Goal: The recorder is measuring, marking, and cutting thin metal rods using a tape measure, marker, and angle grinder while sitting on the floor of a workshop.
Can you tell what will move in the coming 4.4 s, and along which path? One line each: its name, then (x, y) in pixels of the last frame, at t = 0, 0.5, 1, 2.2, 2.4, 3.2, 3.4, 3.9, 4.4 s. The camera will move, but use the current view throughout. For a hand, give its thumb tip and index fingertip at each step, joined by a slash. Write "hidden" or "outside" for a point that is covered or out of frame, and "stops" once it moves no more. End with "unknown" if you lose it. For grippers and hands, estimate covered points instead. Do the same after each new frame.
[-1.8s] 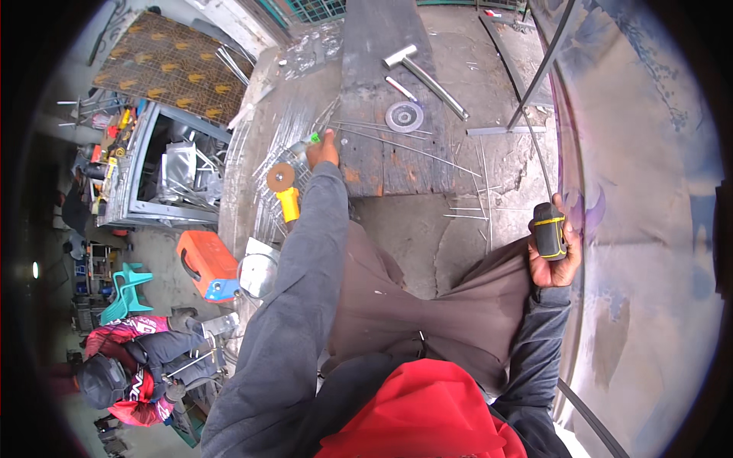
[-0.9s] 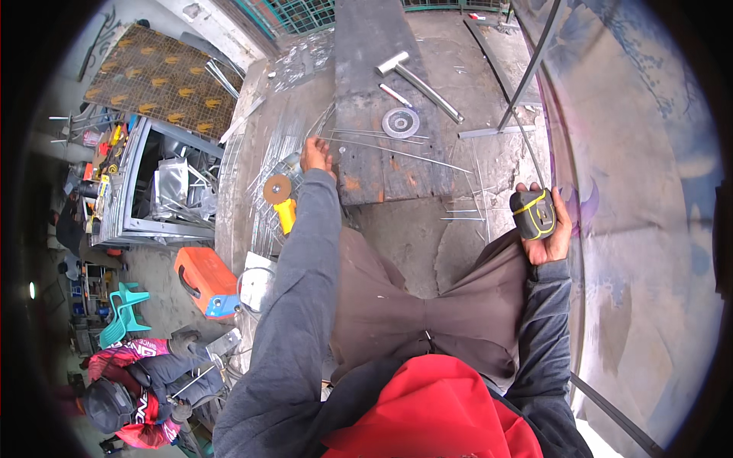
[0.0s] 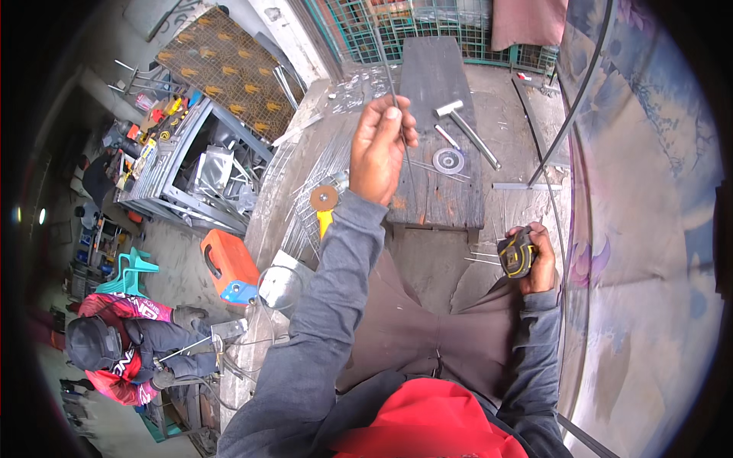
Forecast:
black and yellow tape measure: (517, 254) (456, 250) (430, 264) (421, 266) (420, 270) (437, 287) (434, 291) (458, 280) (476, 275)
long thin metal rod: (392, 86) (400, 205) (332, 244) (378, 170) (370, 176) (336, 206) (339, 211) (343, 211) (382, 237)
left hand: (389, 115)/(397, 103) (426, 209)/(424, 207) (357, 211)/(364, 237) (383, 200)/(392, 181) (376, 200)/(390, 189) (314, 199)/(325, 183) (315, 200)/(325, 186) (354, 212)/(351, 197) (415, 240)/(421, 242)
right hand: (532, 232)/(528, 223) (441, 237)/(448, 215) (421, 266)/(429, 249) (422, 227)/(420, 227) (419, 233)/(421, 231) (428, 259)/(433, 259) (425, 263)/(430, 266) (447, 255)/(446, 252) (463, 251)/(467, 245)

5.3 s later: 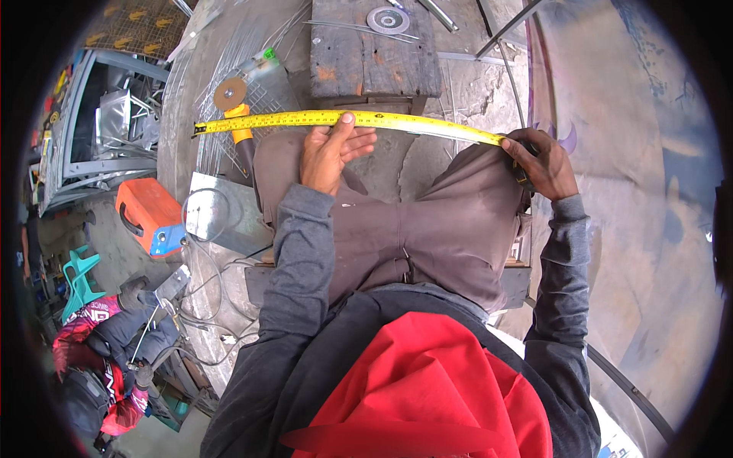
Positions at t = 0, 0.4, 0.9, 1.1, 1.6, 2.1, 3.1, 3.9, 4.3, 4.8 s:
black and yellow tape measure: (523, 164) (516, 157) (512, 166) (514, 166) (516, 165) (521, 167) (519, 166) (470, 133) (506, 156) (508, 175)
long thin metal rod: (361, 127) (352, 125) (332, 122) (329, 121) (337, 124) (343, 123) (335, 130) (324, 136) (343, 126) (343, 123)
white marker pen: (396, 3) (396, 3) (396, 3) (396, 3) (396, 3) (396, 3) (396, 3) (396, 3) outside (450, 17)
translucent marker cap: (397, 5) (397, 5) (397, 5) (397, 5) (397, 5) (397, 5) (397, 5) hidden hidden outside
left hand: (347, 117)/(357, 120) (342, 115)/(351, 120) (352, 113)/(362, 117) (351, 112)/(362, 116) (355, 115)/(367, 118) (361, 114)/(372, 117) (342, 119)/(355, 125) (352, 122)/(366, 127) (359, 120)/(372, 125) (367, 113)/(380, 116)
right hand: (508, 144)/(513, 142) (502, 138)/(508, 140) (508, 136)/(513, 140) (508, 137)/(513, 140) (512, 138)/(515, 142) (518, 142)/(521, 147) (468, 53)/(474, 55) (401, 7)/(414, 7) outside/(432, 6) outside

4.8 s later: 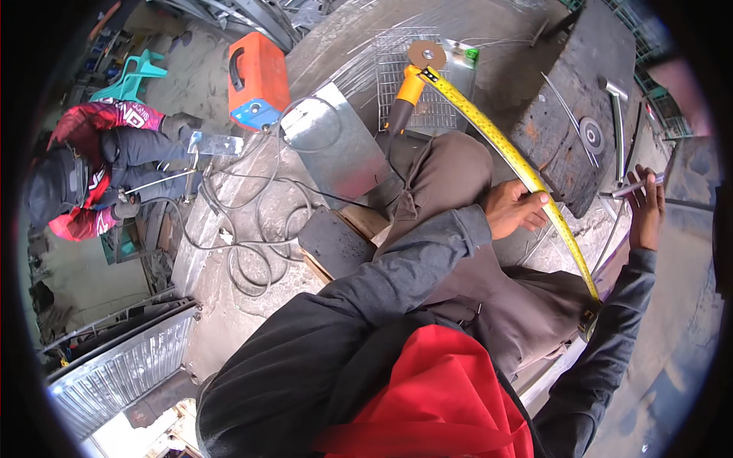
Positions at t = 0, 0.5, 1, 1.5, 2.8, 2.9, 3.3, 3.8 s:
black and yellow tape measure: (589, 318) (589, 286) (589, 279) (596, 307) (595, 322) stops
white marker pen: (636, 185) (603, 171) (592, 149) (617, 231) (560, 300) stops
translucent marker cap: (659, 179) (626, 168) (596, 160) (579, 147) hidden hidden hidden hidden
left hand: (547, 197)/(545, 203) (548, 198)/(546, 205) (542, 196)/(540, 203) (540, 193)/(536, 201) (533, 183)/(530, 191) (533, 183)/(530, 191) unknown
right hand: (653, 178)/(647, 168) (602, 172)/(598, 180) (574, 159)/(593, 148) (618, 208)/(616, 196) (553, 281)/(564, 280) stops

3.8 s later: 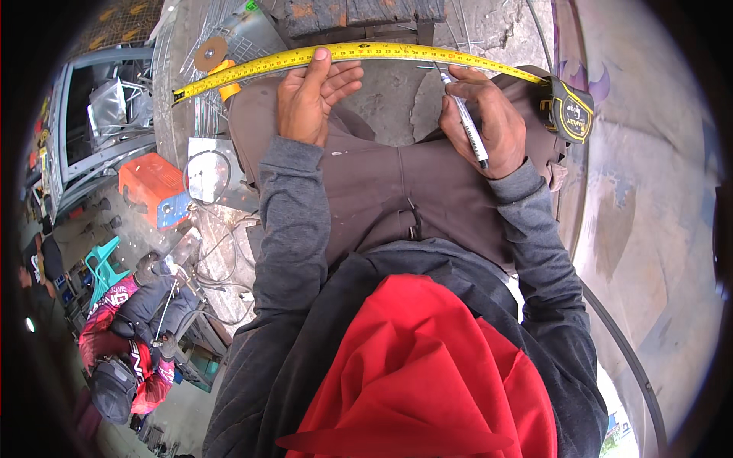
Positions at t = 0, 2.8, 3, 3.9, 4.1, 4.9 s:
black and yellow tape measure: (568, 111) hidden hidden (554, 89) stops
white marker pen: (466, 119) (469, 123) (469, 123) (565, 98) stops
right hand: (449, 103)/(458, 89) (450, 104)/(460, 91) (452, 104)/(460, 90) (542, 81)/(547, 77) (543, 79)/(548, 76) (536, 80)/(558, 67)

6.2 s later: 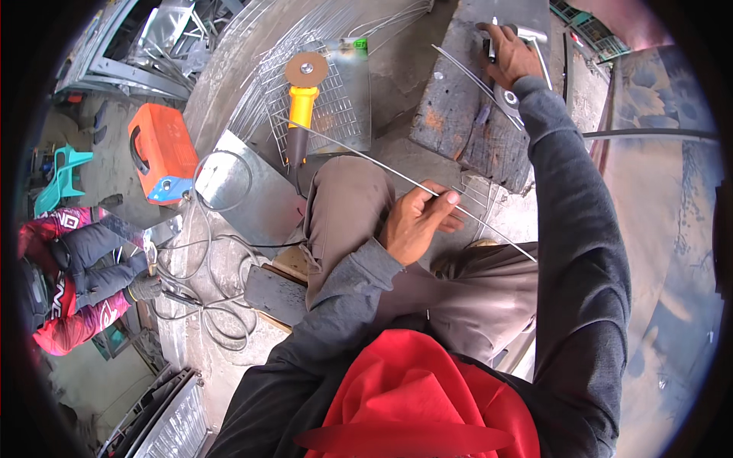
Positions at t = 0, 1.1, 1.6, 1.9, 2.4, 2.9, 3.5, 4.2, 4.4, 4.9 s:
long thin metal rod: (418, 185) (387, 192) (405, 196) (413, 195) (412, 206) (412, 204) (418, 208) (402, 197) (402, 193) (407, 150)
white marker pen: (494, 40) (501, 233) (494, 264) (514, 301) (496, 290) (485, 258) (484, 254) (484, 65) (472, 61) (475, 64)
translucent marker cap: (483, 112) (475, 214) (436, 200) (445, 200) (454, 223) (457, 226) (463, 226) (488, 93) (490, 70) (495, 73)
left hand: (452, 195)/(453, 203) (446, 186)/(451, 203) (431, 181)/(438, 200) (434, 181)/(440, 200) (446, 200)/(450, 215) (443, 191)/(454, 209) (455, 196)/(453, 215) (430, 171)/(445, 207) (426, 166)/(442, 202) (431, 123)/(443, 157)
right hand: (484, 53)/(480, 25) (484, 222)/(489, 209) (472, 255)/(481, 240) (522, 281)/(486, 265) (490, 267)/(464, 258) (485, 239)/(464, 216) (487, 230)/(461, 199) (503, 75)/(506, 75) (501, 69)/(505, 65) (567, 123)/(565, 126)

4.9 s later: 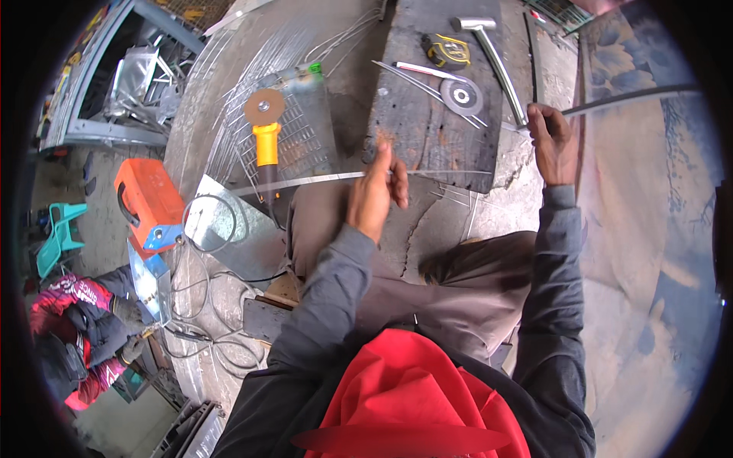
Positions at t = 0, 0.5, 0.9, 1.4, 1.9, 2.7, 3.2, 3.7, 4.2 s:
long thin metal rod: (366, 174) (419, 130) (430, 144) (416, 129) (409, 124) (424, 134) (432, 135) stops
yellow angle grinder: (266, 145) (266, 145) (266, 145) (266, 145) (266, 145) (265, 141) (372, 74) (526, 299) (532, 315)
left hand: (383, 143)/(402, 174) (431, 113)/(436, 137) (437, 123)/(440, 148) (432, 143)/(428, 166) (282, 121)/(296, 116) (280, 164)/(260, 161) (396, 152)/(378, 104) (454, 345)/(488, 299) (435, 368)/(452, 331)
right hand: (531, 112)/(531, 114) (526, 192)/(532, 184) (519, 195)/(527, 184) (505, 181)/(507, 175) (503, 178)/(507, 168) (526, 204)/(527, 199) (504, 217)/(507, 194) (545, 304)/(544, 281) (551, 329)/(535, 292)

